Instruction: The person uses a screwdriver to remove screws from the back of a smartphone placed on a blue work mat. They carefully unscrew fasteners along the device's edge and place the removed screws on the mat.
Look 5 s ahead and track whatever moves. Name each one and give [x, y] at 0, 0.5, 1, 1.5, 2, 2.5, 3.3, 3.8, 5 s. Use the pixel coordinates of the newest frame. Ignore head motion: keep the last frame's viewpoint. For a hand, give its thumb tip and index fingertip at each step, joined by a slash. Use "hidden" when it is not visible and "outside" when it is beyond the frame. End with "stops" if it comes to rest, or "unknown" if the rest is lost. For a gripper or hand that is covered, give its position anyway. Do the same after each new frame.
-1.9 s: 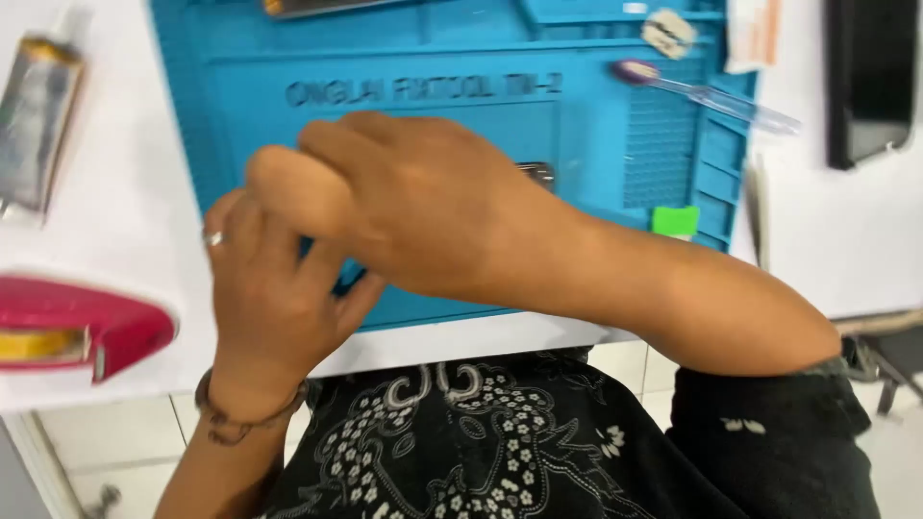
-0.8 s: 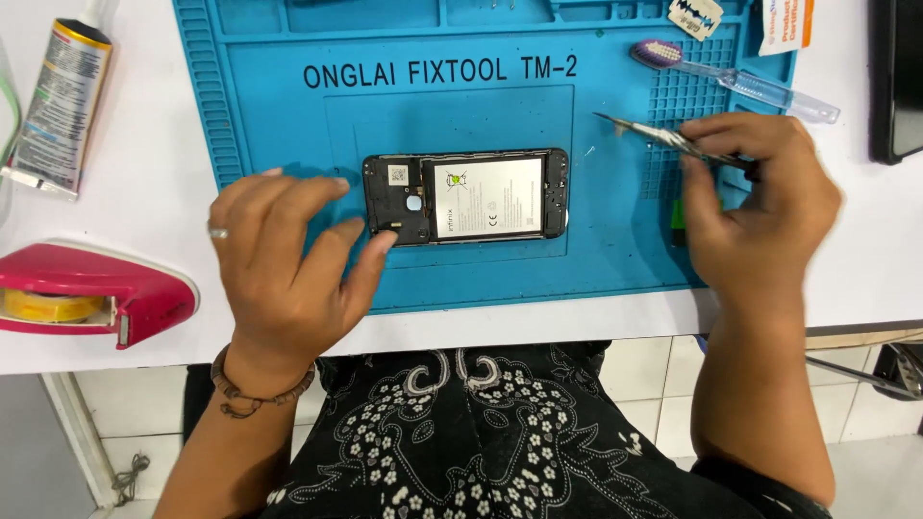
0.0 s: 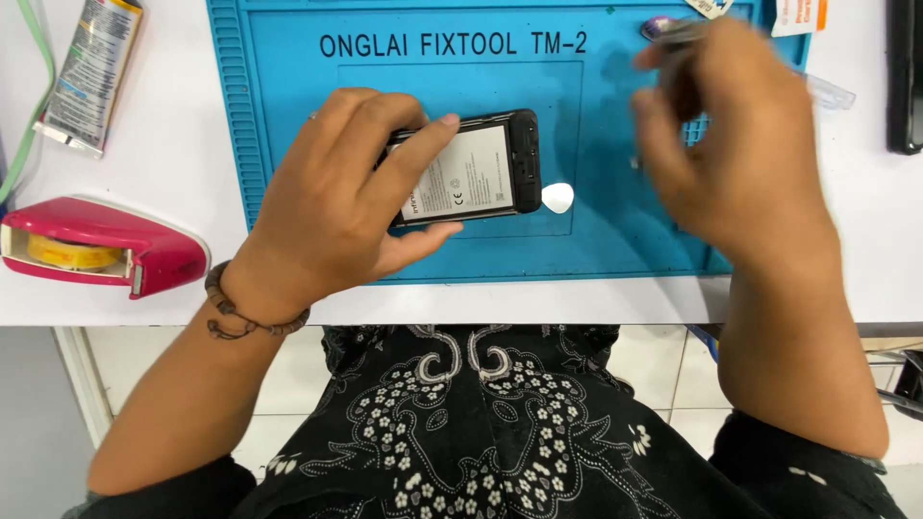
black smartphone with exposed battery: [440, 173] [464, 172] [471, 233] [478, 242] [480, 258] [482, 257] [483, 250] [479, 242] [463, 231]
silver precision screwdriver: [675, 65] [609, 123] stops
small black SIM tray: hidden hidden hidden hidden hidden hidden hidden [537, 227] [481, 305]
left hand: [474, 210]/[447, 126] [494, 236]/[421, 111] [441, 235]/[442, 160] [489, 257]/[469, 215] [460, 262]/[462, 250] [452, 250]/[460, 249] [455, 252]/[461, 242] [463, 264]/[462, 231] [451, 240]/[445, 215]
right hand: [653, 93]/[654, 75] [535, 254]/[547, 176] [545, 206]/[552, 181] [535, 248]/[539, 210] [583, 246]/[731, 257] [574, 247]/[700, 296] [560, 215]/[643, 260] [548, 225]/[636, 255] [487, 316]/[560, 337]

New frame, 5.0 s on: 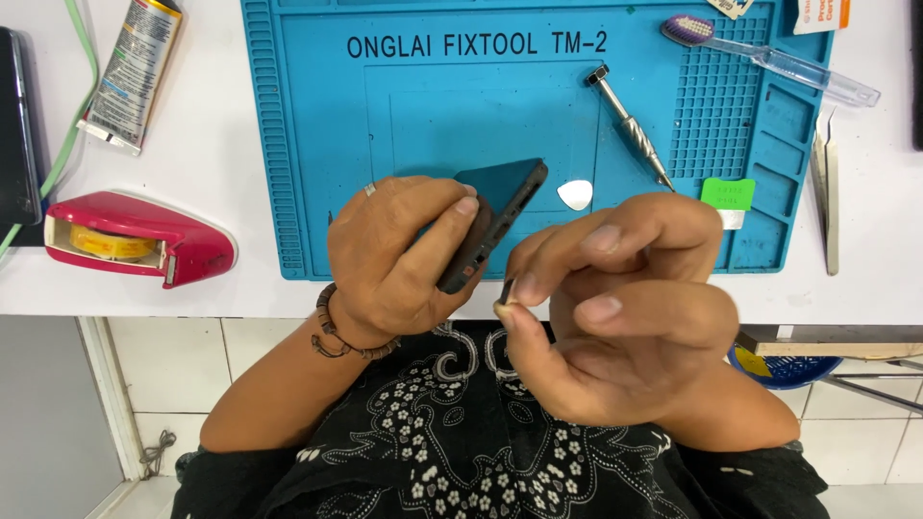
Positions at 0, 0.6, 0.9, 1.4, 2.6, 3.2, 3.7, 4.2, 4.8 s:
black smartphone with exposed battery: [487, 223] [452, 201] [501, 227] [521, 260] [503, 215] [500, 207] [513, 192] [514, 193] [477, 147]
small black SIM tray: [506, 293] [686, 326] [727, 333] hidden hidden hidden hidden hidden hidden
left hand: [474, 234]/[470, 208] [451, 207]/[444, 170] [502, 211]/[518, 172] [541, 238]/[564, 200] [526, 216]/[463, 234] [518, 177]/[454, 191] [518, 178]/[492, 202] [520, 178]/[498, 201] [497, 115]/[506, 105]
right hand: [511, 306]/[586, 322] [702, 269]/[745, 232] [758, 360]/[734, 313] [746, 325]/[762, 268] [556, 140]/[526, 128] [575, 198]/[581, 135] [570, 208]/[581, 148] [566, 212]/[579, 150] [640, 146]/[692, 40]

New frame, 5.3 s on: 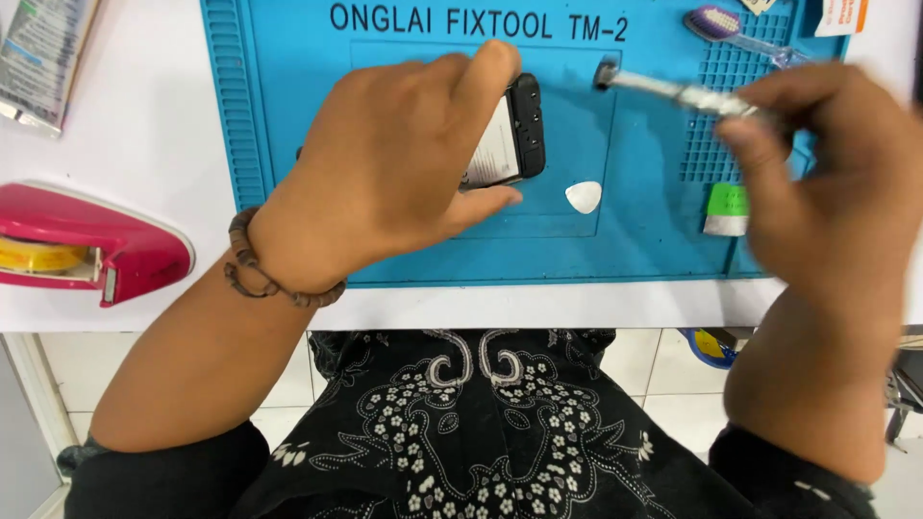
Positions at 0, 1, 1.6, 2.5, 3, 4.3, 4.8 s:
black smartphone with exposed battery: [490, 137] [486, 135] [442, 139] [443, 148] stops
silver precision screwdriver: [699, 99] [654, 68] [670, 32] [647, 42] [619, 62] [623, 39] [625, 34]
left hand: [512, 188]/[493, 89] [504, 185]/[505, 85] [517, 199]/[480, 143] [519, 195]/[533, 105] [516, 198]/[533, 100] [518, 206]/[527, 98] [518, 205]/[524, 103]
right hand: [731, 113]/[751, 100] [591, 115]/outside [595, 48]/outside [579, 51]/outside [562, 65]/[635, 15] [579, 31]/[639, 10] [550, 43]/[660, 5]

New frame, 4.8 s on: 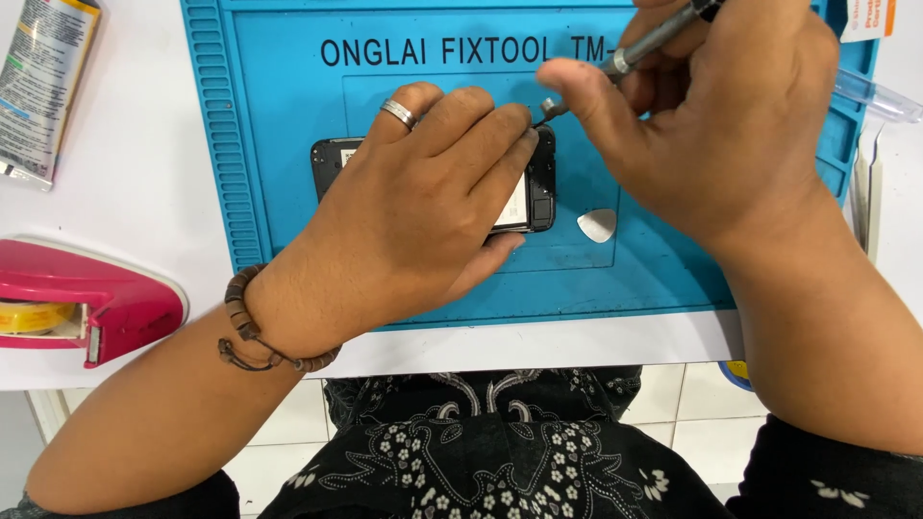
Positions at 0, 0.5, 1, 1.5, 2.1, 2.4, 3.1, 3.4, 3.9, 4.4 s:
silver precision screwdriver: [627, 58] [628, 61] [630, 66] [632, 71] [629, 76] [628, 78] [631, 77] [625, 84] [629, 84] [624, 93]
right hand: [546, 73]/[664, 29] [538, 85]/[648, 26] [629, 96]/[651, 30] [599, 63]/[653, 35] [591, 56]/[652, 54] [614, 97]/[652, 43] [551, 107]/[664, 20] [584, 86]/[631, 45] [567, 68]/[641, 62] [543, 122]/[628, 83]

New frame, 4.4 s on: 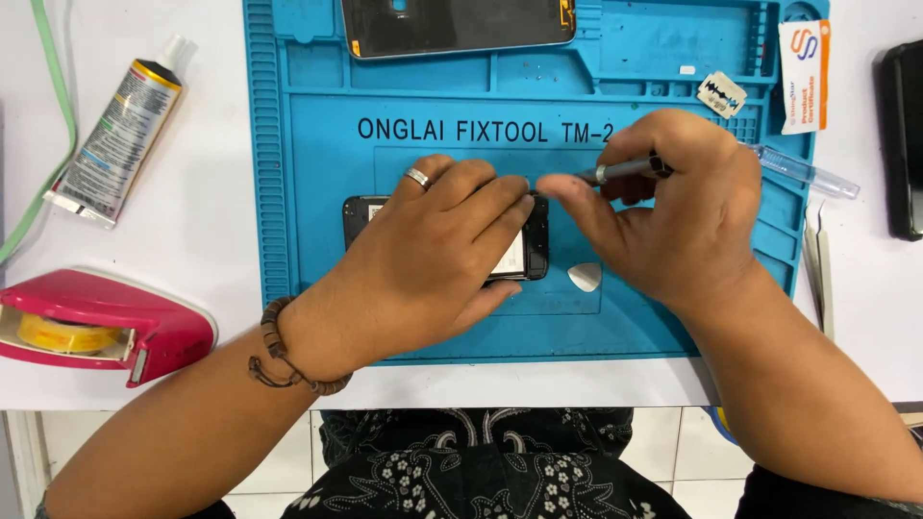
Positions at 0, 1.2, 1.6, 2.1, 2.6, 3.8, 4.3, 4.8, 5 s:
black smartphone with exposed battery: [447, 238] [460, 215] [467, 193] [465, 206] [461, 213] stops
silver precision screwdriver: [609, 173] [616, 145] [630, 131] [624, 147] [623, 154] [619, 156] [621, 153] [625, 151] [618, 159]
red tape dispenser: [104, 326] [104, 326] [96, 306] [114, 303] stops
left hand: [517, 291]/[528, 199] [522, 267]/[554, 193] [517, 260]/[552, 181] [526, 261]/[544, 181] [524, 268]/[538, 183] [519, 274]/[538, 182] stops
right hand: [543, 192]/[612, 164] [561, 159]/[626, 121] [594, 136]/[643, 87] [601, 159]/[633, 118] [582, 156]/[629, 134] [587, 158]/[624, 134] [569, 151]/[627, 146] [566, 164]/[649, 123] [580, 155]/[615, 148]

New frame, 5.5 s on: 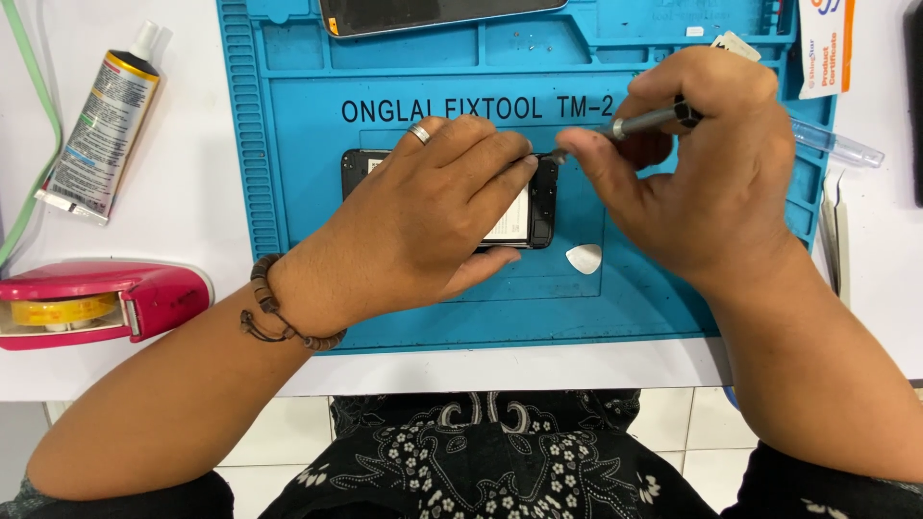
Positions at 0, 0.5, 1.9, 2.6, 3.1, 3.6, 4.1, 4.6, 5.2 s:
silver precision screwdriver: [620, 128] [622, 125] [628, 118] [620, 122] [626, 119] [628, 119] [627, 117] [624, 121] [644, 113]
left hand: [514, 258]/[528, 165] [515, 257]/[529, 164] [515, 260]/[529, 162] [519, 256]/[533, 160] [516, 258]/[531, 161] [516, 258]/[534, 158] [518, 256]/[532, 160] [516, 255]/[533, 158] [523, 238]/[533, 148]
right hand: [559, 132]/[633, 117] [550, 159]/[639, 85] [566, 126]/[658, 77] [579, 126]/[622, 110] [571, 121]/[654, 83] [561, 135]/[655, 82] [577, 136]/[649, 73] [600, 147]/[646, 90] [603, 118]/[684, 66]

